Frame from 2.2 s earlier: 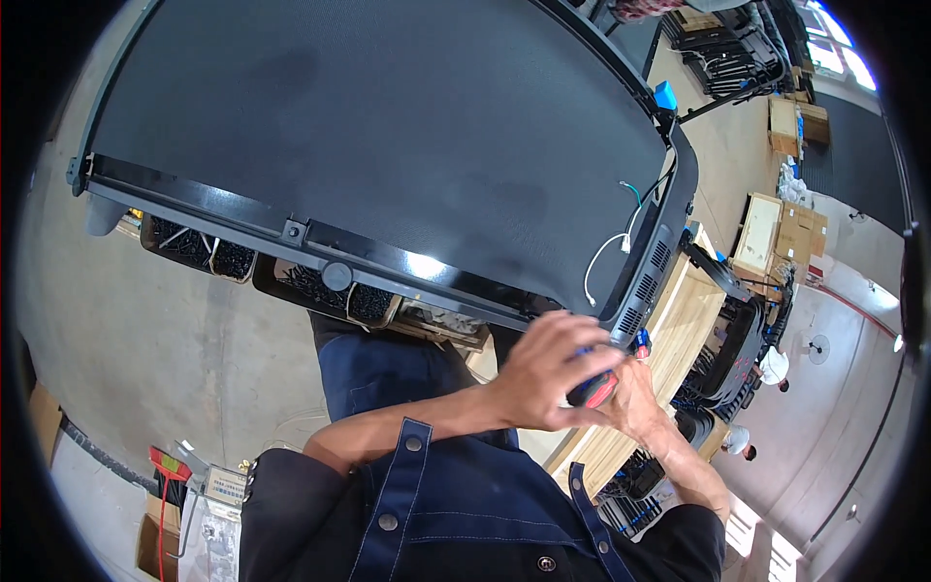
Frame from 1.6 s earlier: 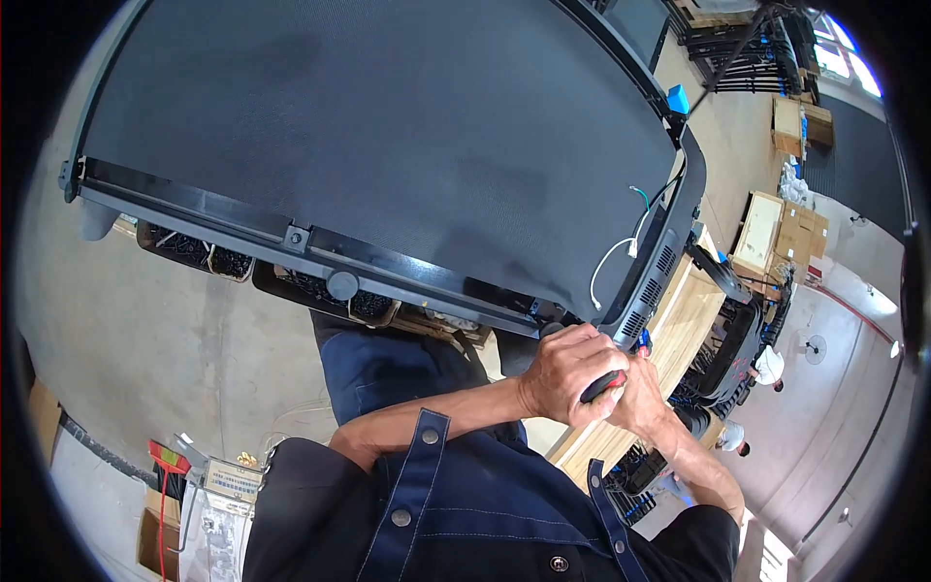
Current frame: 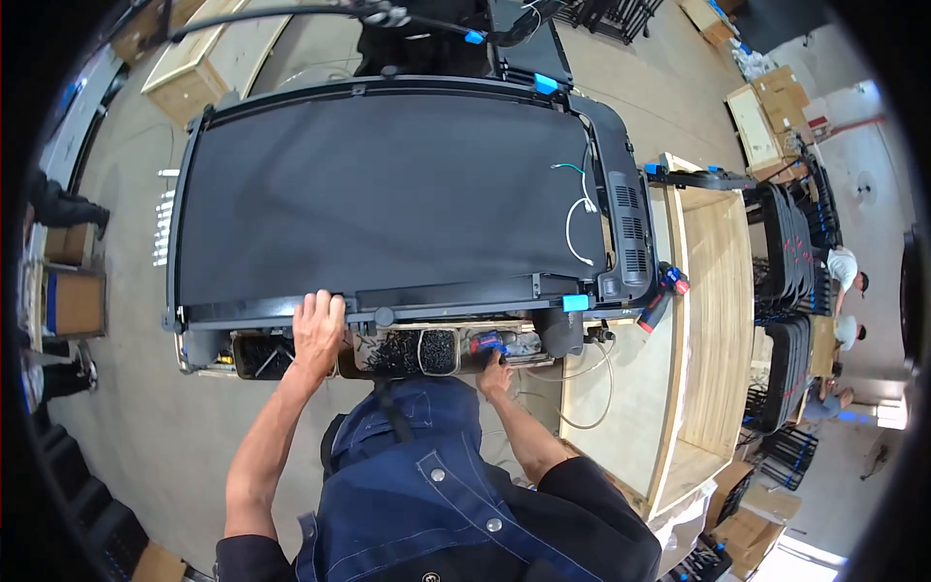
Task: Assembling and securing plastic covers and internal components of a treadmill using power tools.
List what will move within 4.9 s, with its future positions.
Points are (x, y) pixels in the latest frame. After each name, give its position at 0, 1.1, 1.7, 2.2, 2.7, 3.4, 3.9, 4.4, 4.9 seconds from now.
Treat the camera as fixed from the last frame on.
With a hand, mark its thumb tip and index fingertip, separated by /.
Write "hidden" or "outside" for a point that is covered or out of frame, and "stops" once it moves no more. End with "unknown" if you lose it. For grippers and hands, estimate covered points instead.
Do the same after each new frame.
assembled black treadmill base: (407, 204) (194, 360) (100, 379) (71, 318) (81, 332) (57, 317) stops
right hand: (478, 375)/(496, 351) (346, 262)/(295, 262) (155, 375)/(149, 371) (89, 309)/(95, 303) (53, 267)/(60, 271) (45, 261)/(49, 270) (66, 279)/(72, 281) (114, 363)/(122, 368) (151, 441)/(154, 438)

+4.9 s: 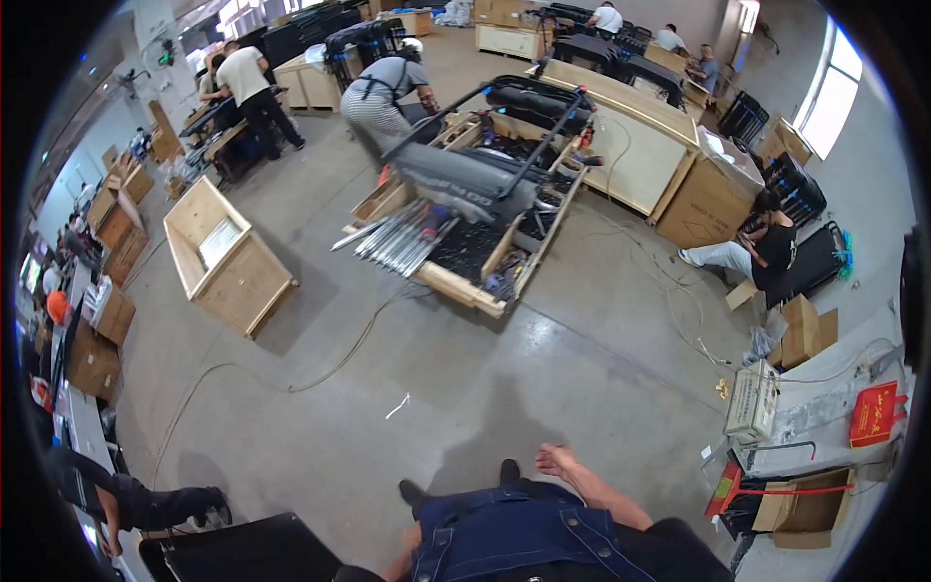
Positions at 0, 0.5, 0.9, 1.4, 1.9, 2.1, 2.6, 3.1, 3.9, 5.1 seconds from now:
black metal support bar: hidden hidden hidden hidden (534, 177) (537, 180) (538, 184) (570, 201) (596, 183) (598, 154)
left hand: (423, 514)/(418, 512) (506, 375)/(507, 384) (541, 294)/(543, 303) (545, 297)/(547, 305) (526, 176)/(531, 179) (531, 174)/(529, 177) (531, 182)/(536, 185) (597, 202)/(602, 213) (614, 222)/(603, 224) (602, 165)/(597, 173)
right hand: (538, 447)/(533, 453) (583, 393)/(580, 401) (610, 269)/(610, 275) (537, 188)/(538, 197) (544, 172)/(545, 179) (547, 173)/(547, 176) (556, 173)/(557, 178) (557, 201)/(556, 202) (587, 150)/(579, 157) (629, 154)/(628, 156)

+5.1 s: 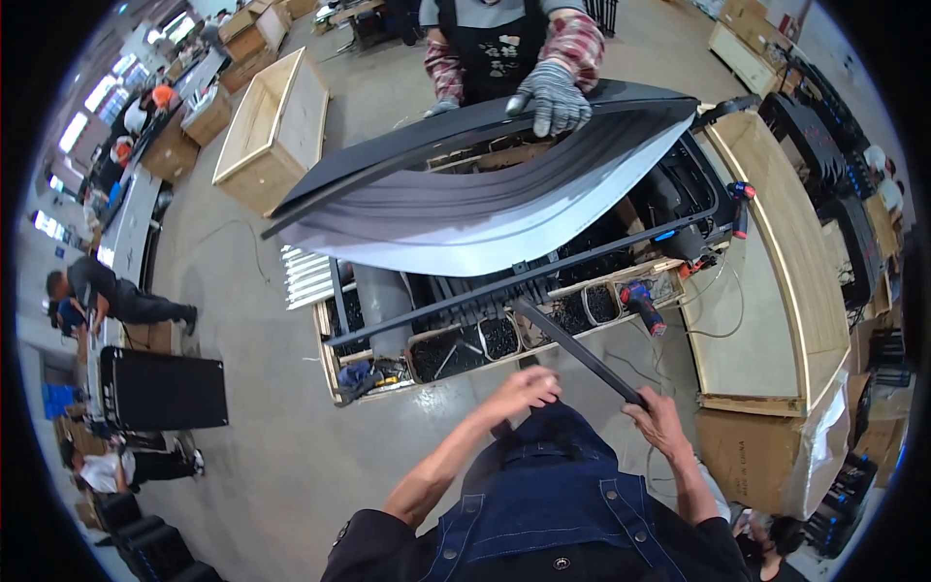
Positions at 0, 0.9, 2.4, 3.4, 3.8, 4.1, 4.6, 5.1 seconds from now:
black metal support bar: (582, 355) (480, 175) hidden hidden hidden hidden hidden hidden
treadmill deck board with belt: (480, 182) (501, 190) (476, 196) (477, 211) (503, 195) (540, 186) (486, 204) (520, 211)
left hand: (550, 384)/(553, 376) (410, 128)/(424, 132) (437, 269)/(459, 265) (397, 306)/(416, 309) (386, 305)/(402, 302) (361, 320)/(374, 317) (382, 299)/(402, 300) (418, 312)/(437, 321)
right hand: (620, 406)/(626, 401) (485, 187)/(484, 171) (671, 181)/(662, 179) (678, 225)/(688, 223) (674, 224)/(687, 223) (682, 220)/(682, 213) (712, 266)/(708, 271) (704, 264)/(707, 265)

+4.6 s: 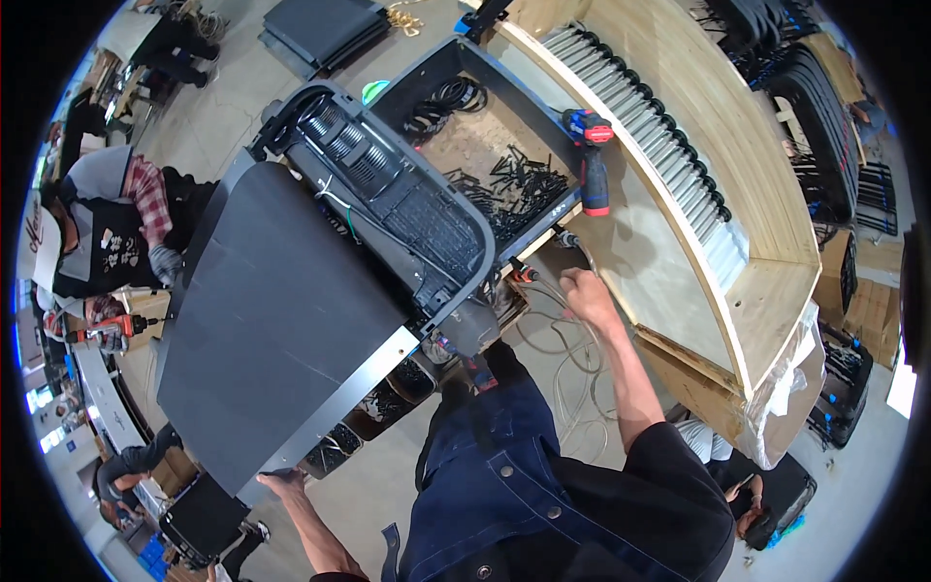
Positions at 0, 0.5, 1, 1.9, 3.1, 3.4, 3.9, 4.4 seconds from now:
treadmill deck board with belt: (269, 327) (294, 337) (257, 367) stops
black pneumatic screwdriver: (564, 239) (590, 223) (709, 280) (330, 488) (255, 495) (243, 499) (245, 483) (260, 510)
left hand: (252, 470)/(265, 453) (273, 477)/(296, 455) (330, 452)/(332, 455) (327, 468)/(329, 457) (287, 447)/(289, 441) (284, 471)/(302, 453) stops
right hand: (561, 283)/(560, 280) (575, 227)/(581, 223) (697, 276)/(701, 257) (301, 499)/(286, 456) (253, 489)/(231, 474) (259, 494)/(237, 493) (251, 487)/(225, 457) (275, 504)/(258, 501)

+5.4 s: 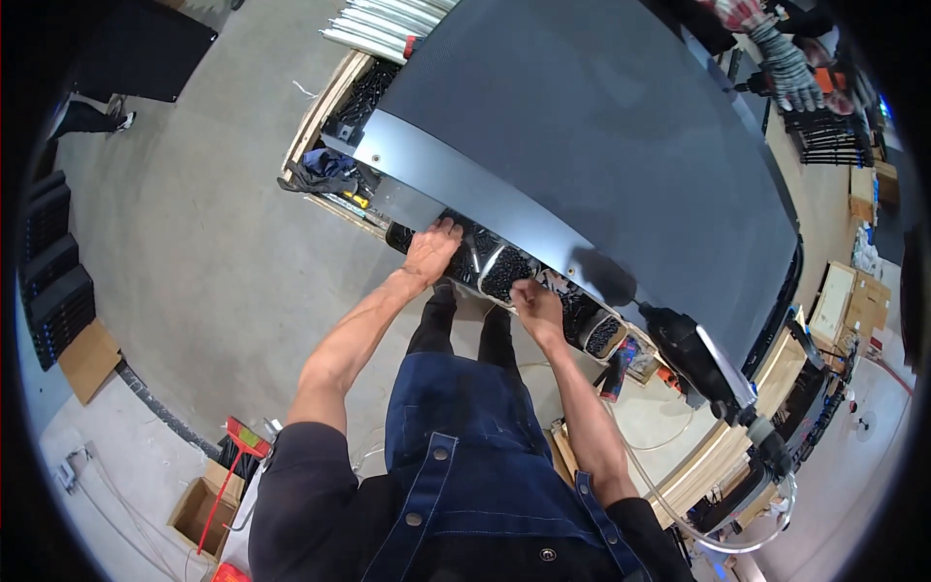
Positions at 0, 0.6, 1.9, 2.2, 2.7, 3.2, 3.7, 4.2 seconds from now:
black pneumatic screwdriver: (698, 364) (698, 364) (698, 364) (725, 353) (716, 352) (706, 350) stops
small silver wrench: (473, 255) (477, 388) (570, 421) (557, 354) (577, 321) (589, 320) (587, 318) (500, 269)
left hand: (449, 244)/(453, 234) (504, 333)/(503, 337) (618, 372)/(606, 360) (587, 299)/(584, 305) (614, 277)/(605, 284) (613, 282)/(610, 276) (610, 277)/(608, 279) (534, 281)/(530, 266)
right hand: (515, 294)/(518, 289) (534, 300)/(529, 294) (625, 381)/(629, 374) (694, 365)/(737, 291) (692, 359)/(740, 286) (684, 354)/(720, 318) (685, 352)/(719, 305) (679, 316)/(715, 297)

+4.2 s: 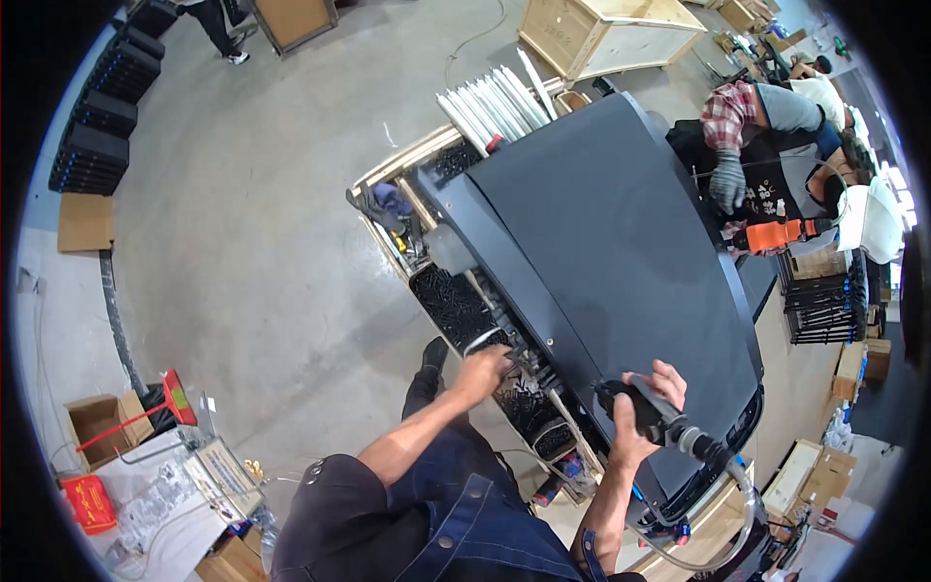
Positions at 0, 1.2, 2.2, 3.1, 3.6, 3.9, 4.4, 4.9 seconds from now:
treadmill deck board with belt: (604, 276) (625, 321) (619, 299) (597, 322) stops
black pneumatic screwdriver: (647, 412) outside (625, 521) stops
orange pneumatic screwdriver: hidden (625, 512) (625, 512) (609, 526) (602, 531) (592, 563) outside (629, 577)
left hand: (509, 360)/(511, 347) (552, 338)/(552, 334) (550, 323)/(544, 323) (491, 378)/(494, 369) (504, 390)/(509, 378) (510, 399)/(517, 397) (540, 432)/(539, 427) (581, 498)/(577, 503)
right hand: (626, 389)/(660, 376) outside (597, 537)/(595, 532) (577, 493)/(576, 490) (593, 519)/(598, 515) (600, 569)/(599, 562) outside outside/(660, 572)

